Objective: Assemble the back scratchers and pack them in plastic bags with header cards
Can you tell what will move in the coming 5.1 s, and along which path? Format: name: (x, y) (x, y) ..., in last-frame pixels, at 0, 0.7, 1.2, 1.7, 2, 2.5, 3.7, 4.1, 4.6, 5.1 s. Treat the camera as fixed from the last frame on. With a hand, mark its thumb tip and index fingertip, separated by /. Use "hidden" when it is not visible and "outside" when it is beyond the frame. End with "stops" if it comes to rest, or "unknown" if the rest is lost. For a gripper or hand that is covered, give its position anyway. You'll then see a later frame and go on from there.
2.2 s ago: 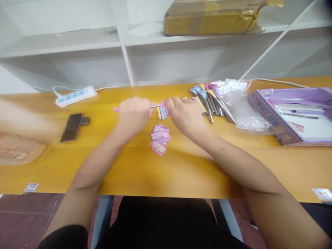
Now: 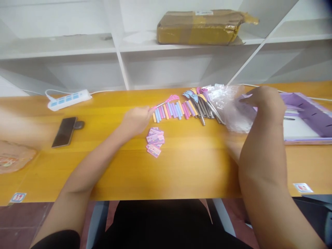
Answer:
pink back scratcher: (161, 104) (156, 100) (167, 103) (169, 91) (213, 64) (191, 98) (194, 88) (209, 93) (192, 100) (173, 102)
clear plastic bag: (240, 107) (240, 48) (168, 94) (163, 117) (163, 101) (129, 83) (128, 83) (125, 67) (155, 130) (150, 159)
left hand: (151, 112)/(147, 116) (151, 109)/(154, 108) (177, 123)/(175, 122) (177, 120)/(169, 125) (161, 99)/(153, 107) (122, 68)/(111, 88) (147, 93)/(134, 96) (138, 101)/(123, 105) (165, 129)/(164, 112) (166, 121)/(162, 110)
right hand: (236, 97)/(245, 98) (244, 68)/(237, 67) (172, 83)/(182, 96) (160, 98)/(159, 104) (203, 65)/(191, 68) (197, 104)/(195, 115) (177, 114)/(180, 103) (177, 97)/(180, 104) (171, 106)/(179, 111) (169, 118)/(179, 117)

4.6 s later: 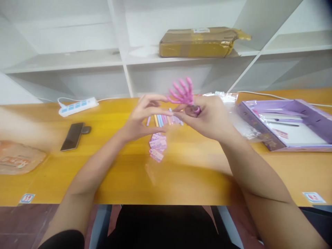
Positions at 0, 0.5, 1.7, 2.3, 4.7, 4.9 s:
pink back scratcher: (192, 107) (175, 109) (182, 111) (184, 108) (161, 116) (162, 118)
clear plastic bag: (158, 135) (154, 163) (150, 116) (149, 123) (137, 126) (138, 131)
left hand: (168, 133)/(166, 119) (169, 126)/(165, 117) (142, 89)/(143, 98) (153, 95)/(153, 100) (145, 93)/(140, 101) (151, 95)/(139, 91)
right hand: (173, 113)/(180, 117) (171, 124)/(180, 123) (186, 112)/(195, 125) (186, 108)/(197, 122) (155, 123)/(163, 127) (156, 124)/(167, 127)

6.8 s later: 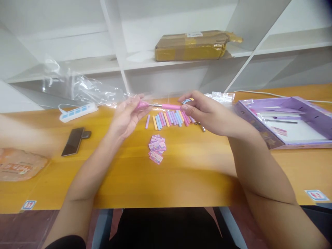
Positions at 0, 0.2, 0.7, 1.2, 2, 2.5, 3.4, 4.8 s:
pink back scratcher: (160, 106) (160, 103) (157, 102) (150, 106) (145, 104) (141, 104) (145, 103) (145, 97)
clear plastic bag: (112, 95) (114, 95) (120, 95) (125, 98) (134, 100) (133, 100) (139, 99) (135, 84)
left hand: (138, 96)/(140, 96) (136, 94)/(137, 99) (143, 95)/(141, 101) (153, 102)/(149, 109) (141, 95)/(142, 100) (156, 102)/(158, 112) (164, 111)/(159, 108) (170, 129)/(168, 107)
right hand: (180, 105)/(179, 106) (180, 103)/(179, 102) (176, 106)/(175, 104) (167, 112)/(166, 104) (172, 120)/(175, 115) (163, 125)/(167, 123) (167, 121)/(172, 120) (159, 125)/(166, 131)

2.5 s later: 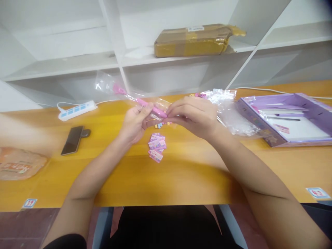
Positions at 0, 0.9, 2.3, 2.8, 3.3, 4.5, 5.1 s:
pink back scratcher: (140, 102) (144, 101) (144, 94) (145, 97) (141, 108) (149, 149) (150, 151)
clear plastic bag: (132, 98) (138, 96) (134, 81) (136, 84) (133, 97) (147, 140) (150, 145)
left hand: (156, 100)/(158, 109) (163, 109)/(158, 106) (170, 127)/(168, 104) (166, 129)/(166, 109) (144, 94)/(142, 100) (143, 109)/(137, 103) (147, 109)/(148, 109)
right hand: (163, 123)/(167, 121) (167, 119)/(172, 118) (159, 123)/(166, 129) (164, 118)/(169, 130) (153, 127)/(162, 134) (161, 141)/(160, 139) (175, 99)/(177, 102)

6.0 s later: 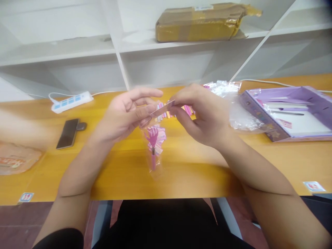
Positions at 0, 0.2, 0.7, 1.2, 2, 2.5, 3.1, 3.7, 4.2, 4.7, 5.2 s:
pink back scratcher: (154, 149) (154, 150) (156, 152) (157, 152) (156, 153) (156, 153) (154, 153) (156, 154) (158, 151) (159, 150) (160, 153)
clear plastic bag: (154, 144) (154, 145) (156, 146) (157, 146) (157, 148) (156, 149) (154, 149) (156, 149) (158, 147) (159, 147) (160, 149)
pink header card: (164, 109) (160, 115) (159, 119) (154, 123) (147, 125) (145, 124) (145, 125) (147, 124) (153, 117) stops
left hand: (163, 105)/(161, 98) (166, 106)/(163, 99) (168, 107)/(165, 101) (168, 108)/(165, 100) (164, 104)/(162, 97) (163, 105)/(162, 96) (164, 105)/(161, 100) (163, 103)/(156, 98) (156, 93)/(155, 102) (155, 119)/(154, 118) (156, 124)/(156, 120)
right hand: (173, 108)/(165, 113) (177, 108)/(166, 115) (169, 112)/(160, 116) (167, 111)/(165, 119) (157, 124)/(156, 124) (154, 125)/(155, 120) (166, 126)/(152, 125) (164, 127)/(152, 122) (158, 119)/(160, 118) (161, 120)/(162, 118) (155, 124)/(161, 126)

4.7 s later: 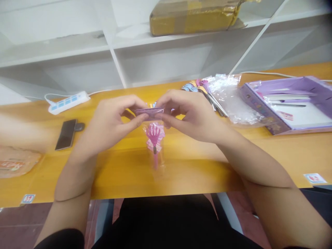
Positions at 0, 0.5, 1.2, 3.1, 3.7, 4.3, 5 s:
pink back scratcher: (155, 149) (156, 152) (155, 146) (277, 107) (273, 106) stops
clear plastic bag: (155, 145) (156, 147) (154, 140) (271, 101) stops
pink header card: (150, 114) (152, 115) (145, 114) (259, 84) stops
left hand: (151, 117)/(150, 115) (152, 122)/(152, 118) (144, 119)/(142, 115) (138, 104)/(138, 99) (137, 106)/(139, 101) (140, 109)/(139, 109) (139, 113)/(141, 113)
right hand: (156, 117)/(157, 115) (150, 122)/(157, 124) (150, 158)/(161, 159) (276, 103)/(279, 109) (283, 83)/(281, 83) (209, 97)/(213, 99) (209, 94)/(212, 97)

